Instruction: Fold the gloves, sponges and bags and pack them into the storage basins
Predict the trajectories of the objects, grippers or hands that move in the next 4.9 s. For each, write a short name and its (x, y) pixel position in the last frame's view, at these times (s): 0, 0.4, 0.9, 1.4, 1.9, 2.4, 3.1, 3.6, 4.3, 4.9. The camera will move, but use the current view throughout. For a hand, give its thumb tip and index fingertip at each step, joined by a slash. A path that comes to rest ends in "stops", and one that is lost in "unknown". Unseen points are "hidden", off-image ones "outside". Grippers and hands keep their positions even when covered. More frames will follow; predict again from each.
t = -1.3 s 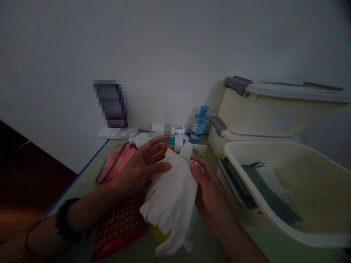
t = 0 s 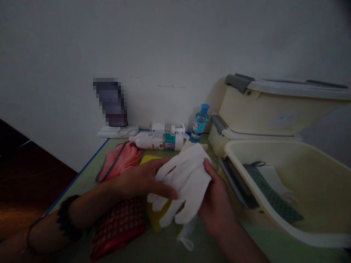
pair of white fabric gloves: (184, 180) (180, 174) (188, 171) (191, 172) (193, 170) (186, 177) (183, 171) (170, 176) (169, 159) (168, 157)
left hand: (180, 200)/(185, 176) (180, 186)/(183, 166) (182, 187)/(182, 185) (182, 191)/(179, 195) (181, 174)/(175, 184) (176, 163)/(180, 166) (178, 171)/(178, 162) unknown
right hand: (201, 158)/(185, 157) (186, 164)/(182, 156) (196, 158)/(188, 153) (198, 160)/(193, 156) (200, 158)/(190, 153) (195, 161)/(185, 155) (190, 164)/(185, 158) (188, 165)/(179, 170) (183, 166)/(177, 165) (187, 163)/(180, 163)

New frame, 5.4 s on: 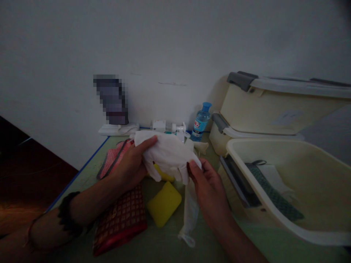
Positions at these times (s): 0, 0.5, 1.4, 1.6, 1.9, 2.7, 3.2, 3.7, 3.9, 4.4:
pair of white fabric gloves: (169, 153) (168, 155) (174, 173) (175, 182) (171, 190) (138, 125) (153, 124) (161, 130) (155, 138) (152, 138)
left hand: (159, 140)/(160, 137) (161, 141)/(162, 137) (172, 153)/(173, 151) (175, 170)/(177, 169) (171, 169)/(168, 170) (131, 77)/(132, 102) (149, 101)/(147, 106) (150, 108)/(150, 110) (150, 109)/(149, 109) (149, 112)/(149, 110)
right hand: (191, 160)/(187, 162) (185, 164)/(189, 163) (187, 167)/(179, 163) (188, 164)/(184, 162) (185, 160)/(186, 146) (166, 66)/(178, 56) (174, 100)/(167, 89) (178, 106)/(177, 101) (176, 110)/(176, 105) (168, 118)/(172, 115)

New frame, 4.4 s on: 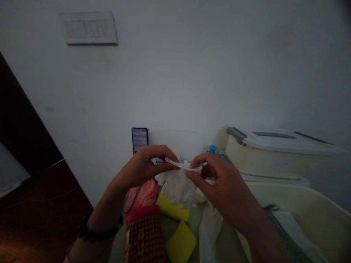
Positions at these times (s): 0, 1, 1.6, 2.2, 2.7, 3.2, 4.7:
pair of white fabric gloves: (179, 185) (188, 197) (175, 191) (178, 186) (186, 193) (181, 190) (189, 191)
left hand: (177, 167)/(177, 165) (180, 174)/(181, 171) (170, 172)/(166, 169) (168, 168)/(162, 163) (172, 169)/(170, 166) (172, 168)/(168, 165) (186, 174)/(180, 168)
right hand: (189, 172)/(191, 170) (187, 175)/(187, 174) (188, 178)/(193, 180) (196, 178)/(202, 183) (197, 175)/(204, 176) (197, 172)/(201, 177) (193, 176)/(194, 177)

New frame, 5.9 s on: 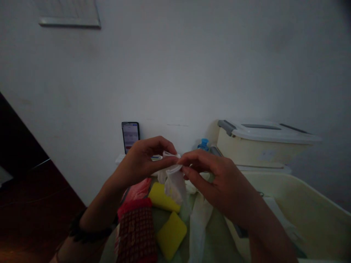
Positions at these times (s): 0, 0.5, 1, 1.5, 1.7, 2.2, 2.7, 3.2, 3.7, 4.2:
pair of white fabric gloves: (175, 182) (180, 203) (183, 195) (179, 192) (178, 194) (177, 200) (175, 195) (168, 188) (174, 187) (183, 182)
left hand: (178, 161)/(174, 156) (183, 170)/(182, 159) (179, 170)/(183, 166) (183, 171)/(186, 166) (182, 171)/(186, 168) (182, 169)/(183, 166) (179, 173)/(181, 164) (173, 164)/(174, 163) (180, 169)/(177, 163) (190, 186)/(191, 169)
right hand: (185, 169)/(176, 165) (185, 176)/(186, 173) (192, 172)/(192, 168) (192, 171)/(192, 166) (192, 172)/(194, 161) (192, 172)/(193, 170) (187, 172)/(185, 168) (178, 163)/(179, 152) (180, 157)/(179, 155) (188, 153)/(187, 150)

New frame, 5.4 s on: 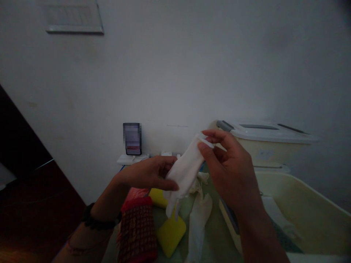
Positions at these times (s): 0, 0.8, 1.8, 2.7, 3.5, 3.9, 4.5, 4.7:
pair of white fabric gloves: (185, 169) (193, 164) (195, 164) (193, 168) (188, 170) stops
left hand: (179, 191)/(187, 177) (175, 184)/(174, 188) (177, 186)/(174, 183) (172, 192)/(169, 187) (182, 189)/(181, 179) (182, 186)/(181, 180) (180, 186)/(181, 187) (181, 178)/(182, 176)
right hand: (201, 145)/(202, 134) (218, 139)/(219, 127) (211, 140)/(210, 128) (208, 141)/(206, 132) (198, 145)/(194, 138) (200, 143)/(199, 136) (197, 145)/(195, 138) (194, 147)/(193, 140)

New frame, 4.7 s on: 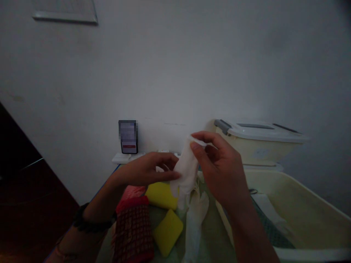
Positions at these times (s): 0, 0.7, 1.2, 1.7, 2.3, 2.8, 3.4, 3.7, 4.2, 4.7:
pair of white fabric gloves: (186, 169) (177, 182) (174, 179) (175, 184) (171, 179) (173, 182) (175, 187) (176, 184) (181, 166) (176, 171)
left hand: (179, 177)/(180, 175) (175, 158)/(173, 151) (172, 162)/(171, 157) (172, 164)/(169, 160) (173, 166)/(167, 161) (173, 165)/(170, 160) (174, 162)/(172, 158) (175, 161)/(172, 152) (182, 171)/(177, 166) (181, 182)/(181, 164)
right hand: (193, 145)/(191, 138) (180, 159)/(181, 154) (179, 161)/(179, 156) (178, 163)/(181, 160) (179, 163)/(179, 160) (179, 164)/(182, 160) (179, 161)/(178, 161) (180, 158)/(180, 158) (192, 145)/(193, 143) (193, 143)/(195, 141)

